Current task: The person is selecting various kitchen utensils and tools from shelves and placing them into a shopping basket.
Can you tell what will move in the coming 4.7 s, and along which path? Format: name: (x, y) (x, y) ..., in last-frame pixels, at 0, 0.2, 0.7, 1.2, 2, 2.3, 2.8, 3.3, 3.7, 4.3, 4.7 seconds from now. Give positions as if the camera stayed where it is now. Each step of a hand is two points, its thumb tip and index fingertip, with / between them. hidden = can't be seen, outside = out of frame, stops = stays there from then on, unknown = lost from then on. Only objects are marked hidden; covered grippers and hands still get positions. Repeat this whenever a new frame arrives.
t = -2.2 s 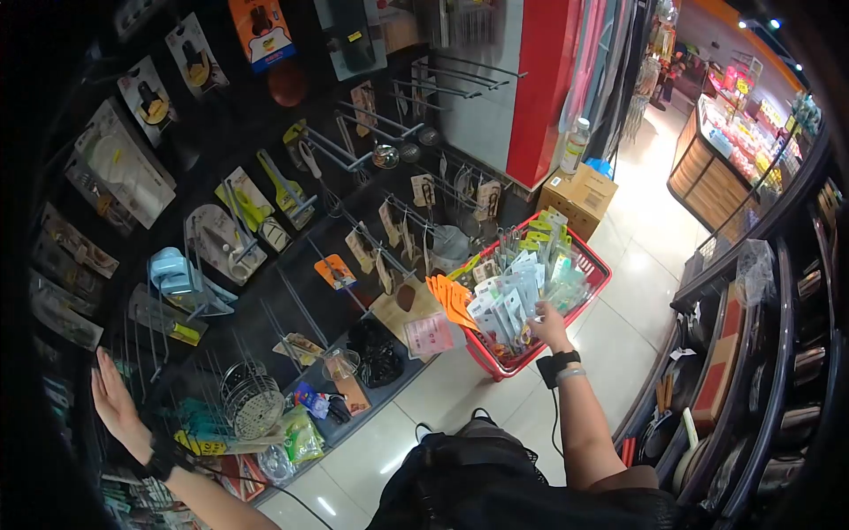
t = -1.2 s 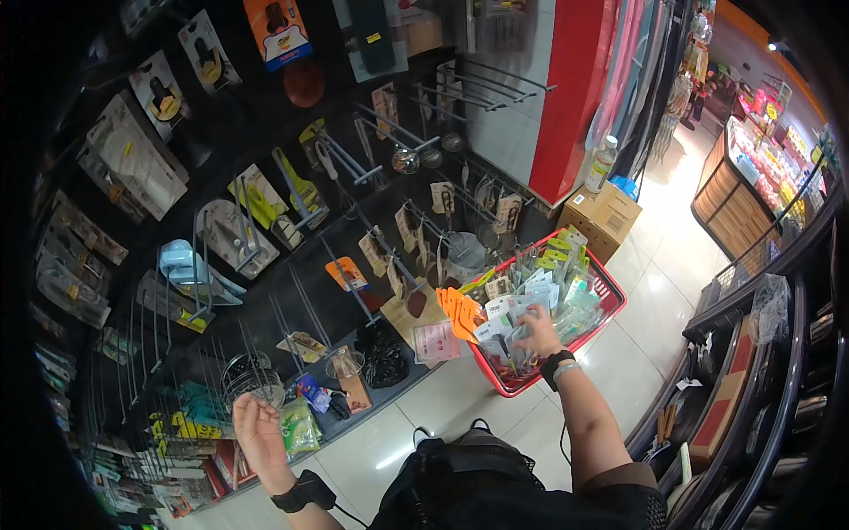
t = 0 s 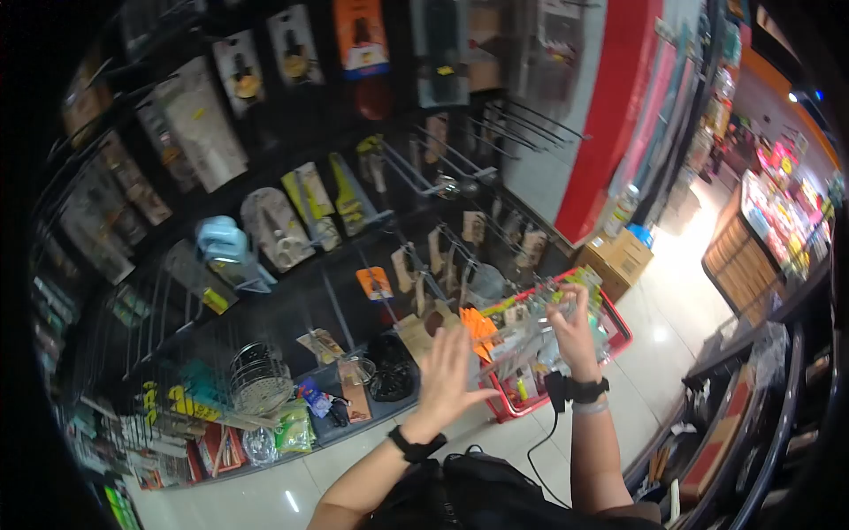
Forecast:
small fork pack on white card: (524, 344) (489, 350) (347, 320) (280, 347) (72, 363) hidden hidden hidden (52, 262) hidden hidden
small fork pack on white card: (525, 346) (487, 354) (323, 326) (295, 342) (345, 353) (329, 354) (316, 344) (311, 339) (310, 344) (217, 371) (107, 360)
small fork pack on white card: (527, 348) (499, 351) (346, 319) (335, 321) (385, 333) (375, 335) (364, 328) (361, 325) (363, 331) (288, 343) (258, 361)
left hand: (503, 396)/(476, 334) (483, 388)/(460, 347) (382, 376)/(361, 369) (320, 400)/(308, 380) (95, 392)/(99, 379) (60, 379)/(62, 365) unknown
right hand: (552, 318)/(565, 297) (514, 320)/(531, 293) (374, 378)/(390, 317) (307, 381)/(312, 338) (368, 348)/(366, 323) (354, 351)/(354, 328) (344, 372)/(343, 334) (342, 345)/(349, 320) (345, 353)/(352, 331) (271, 379)/(275, 345) (250, 389)/(249, 353)

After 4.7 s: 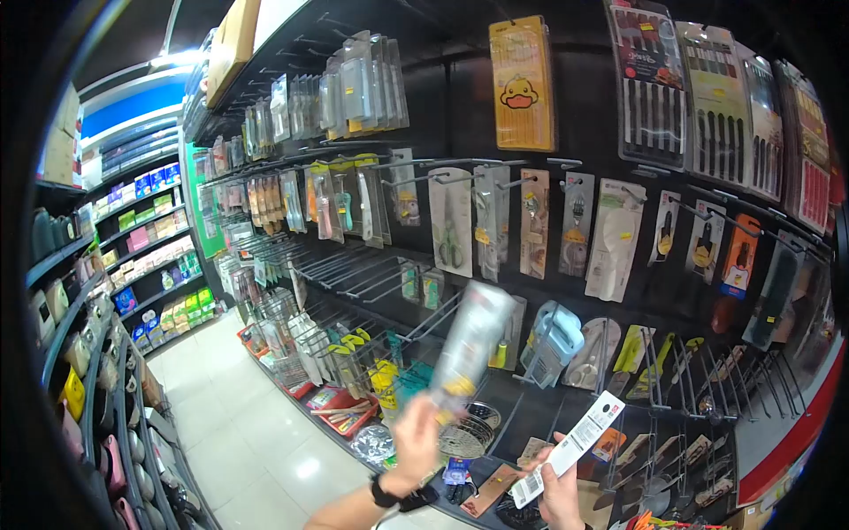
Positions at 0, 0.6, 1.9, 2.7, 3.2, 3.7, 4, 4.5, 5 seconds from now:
small fork pack on white card: (468, 350) (339, 197) (401, 190) (401, 190) (401, 190) hidden hidden hidden hidden
small fork pack on white card: (568, 449) (559, 450) (533, 421) (338, 208) (376, 194) hidden hidden hidden hidden
left hand: (413, 385)/(423, 374) (318, 216)/(330, 213) (499, 462)/(501, 429) (326, 229)/(332, 228) (358, 212)/(365, 214) (384, 263)/(390, 247) (451, 320)/(456, 317) (547, 435)/(545, 440) (578, 468)/(581, 471)
right hand: (546, 462)/(559, 436) (543, 466)/(549, 448) (533, 428)/(537, 410) (517, 458)/(537, 422) (534, 463)/(553, 432) outside/(669, 529) outside outside outside

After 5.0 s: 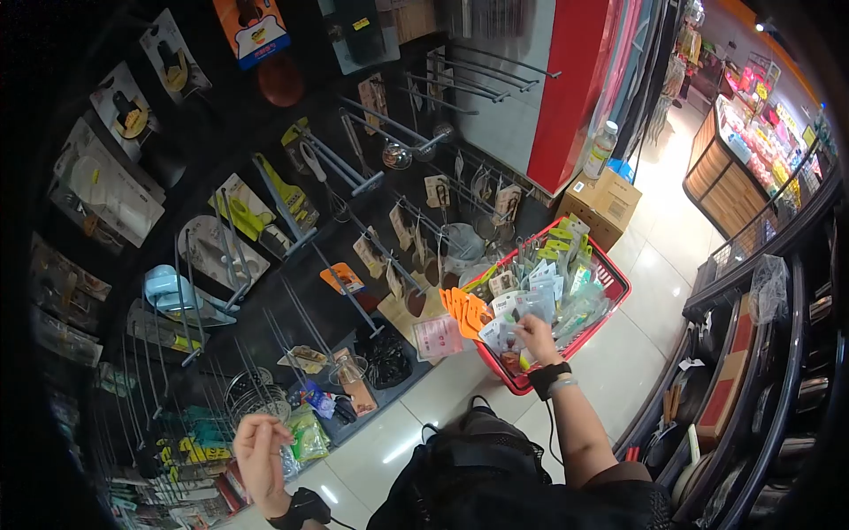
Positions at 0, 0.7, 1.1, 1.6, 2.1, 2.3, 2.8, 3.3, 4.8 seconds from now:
small fork pack on white card: (520, 331) (331, 398) hidden hidden hidden hidden hidden hidden hidden
green-handled peeler pack: (507, 343) (507, 343) (507, 343) (507, 343) (507, 343) (507, 343) (507, 343) (508, 345) (271, 440)
left hand: (271, 420)/(278, 418) (320, 440)/(326, 435) unknown
right hand: (518, 328)/(523, 324) (383, 354)/(383, 349) (316, 414)/(307, 404) (315, 421)/(307, 412) (331, 425)/(325, 415) (390, 381)/(386, 369) (507, 330)/(513, 317) (508, 329)/(507, 320) (317, 407)/(311, 399)

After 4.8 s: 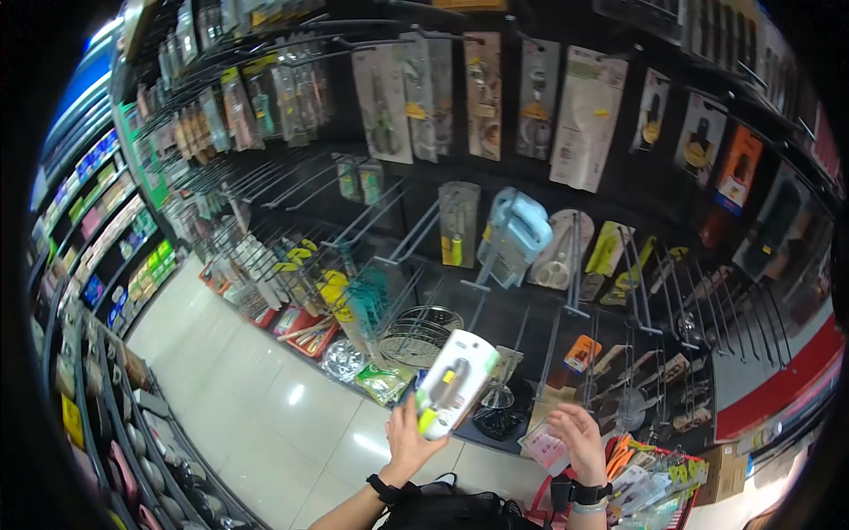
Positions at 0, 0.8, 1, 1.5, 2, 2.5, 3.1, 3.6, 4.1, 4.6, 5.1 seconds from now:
green-handled peeler pack: (452, 384) (403, 310) (411, 302) (460, 241) (460, 237) stops
pale-handled peeler pack: hidden hidden hidden hidden (622, 495) (622, 493) (624, 497) (640, 445) (463, 371) (415, 311) (466, 266)
left hand: (444, 437)/(409, 396) (421, 363)/(371, 334) (429, 351)/(381, 323) (473, 280)/(432, 256) (477, 268)/(440, 251) (462, 327)/(448, 299) (512, 397)/(515, 383) (615, 453)/(628, 431) (433, 337)/(443, 342) (393, 275)/(404, 281) (443, 223)/(449, 223)
right hand: (562, 421)/(558, 411) (555, 442)/(550, 436) (558, 445)/(554, 438) (594, 468)/(592, 463) (622, 504)/(623, 504) (640, 490)/(663, 478) (640, 484)/(646, 482) (677, 459)/(679, 457) (554, 440)/(559, 417) (549, 458)/(553, 444) (599, 497)/(603, 489)

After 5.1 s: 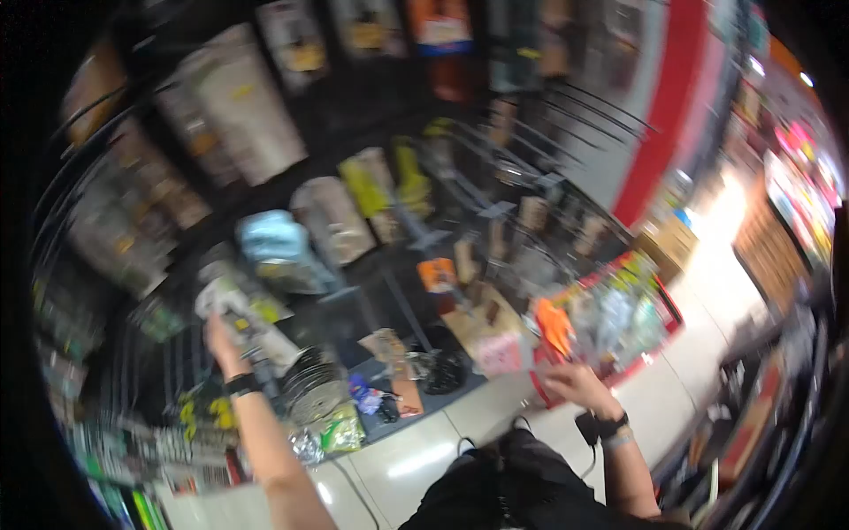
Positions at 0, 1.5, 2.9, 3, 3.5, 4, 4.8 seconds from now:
pale-handled peeler pack: (247, 326) (219, 314) stops
large fork pack on white card: hidden (598, 315) (509, 363) (489, 380) (285, 411) (373, 444) (53, 334)
large fork pack on white card: hidden (593, 319) (518, 386) (510, 401) (448, 378) (429, 418) (454, 409)
left hand: (196, 320)/(202, 312) (341, 374)/(350, 375) (505, 377)/(501, 351) (477, 383)/(477, 369) (324, 419)/(317, 409) (398, 447)/(379, 419) (115, 351)/(87, 318)
right hand: (542, 373)/(539, 362) (599, 313)/(598, 299) (544, 348)/(529, 341) (517, 357)/(502, 351) (449, 374)/(442, 373) (412, 411)/(401, 406) (454, 402)/(447, 396)

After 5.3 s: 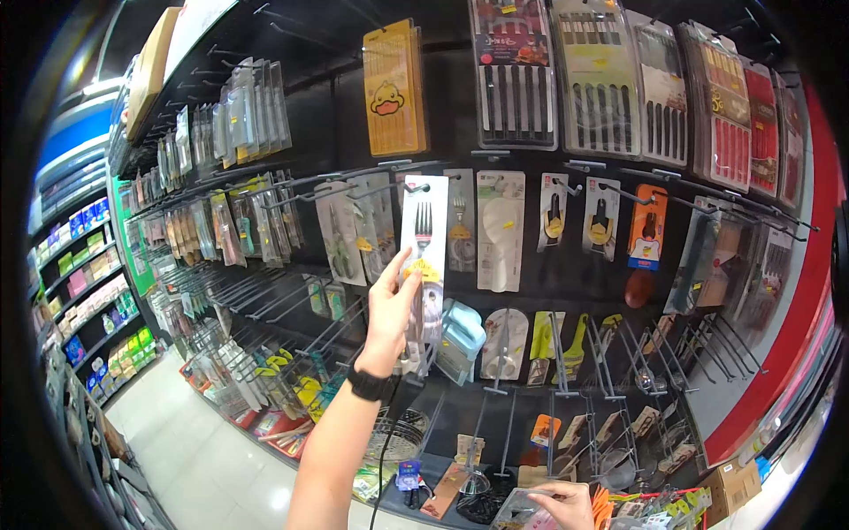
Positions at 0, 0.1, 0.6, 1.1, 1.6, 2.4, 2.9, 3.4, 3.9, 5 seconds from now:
large fork pack on white card: (423, 258) (436, 244) (448, 227) (448, 227) (448, 227) hidden hidden hidden hidden hidden
large fork pack on white card: (517, 510) (520, 507) (544, 505) (524, 451) (404, 279) (431, 237) (444, 234) stops
large fork pack on white card: hidden hidden hidden hidden hidden hidden outside outside outside (518, 418)
left hand: (422, 270)/(413, 248) (432, 258)/(423, 237) (465, 280)/(443, 244) (473, 471)/(483, 432) (404, 283)/(383, 238) (387, 234)/(395, 218) (405, 329)/(398, 295) (447, 434)/(442, 407) (511, 471)/(513, 458) (484, 474)/(459, 438)
right hand: (533, 497)/(533, 493) (534, 498)/(535, 492) (573, 490)/(571, 483) (562, 446)/(581, 411) (529, 477)/(537, 447) (576, 528)/(579, 520) outside/(648, 523) outside/(645, 522) outside/(644, 529) (608, 482)/(605, 465)

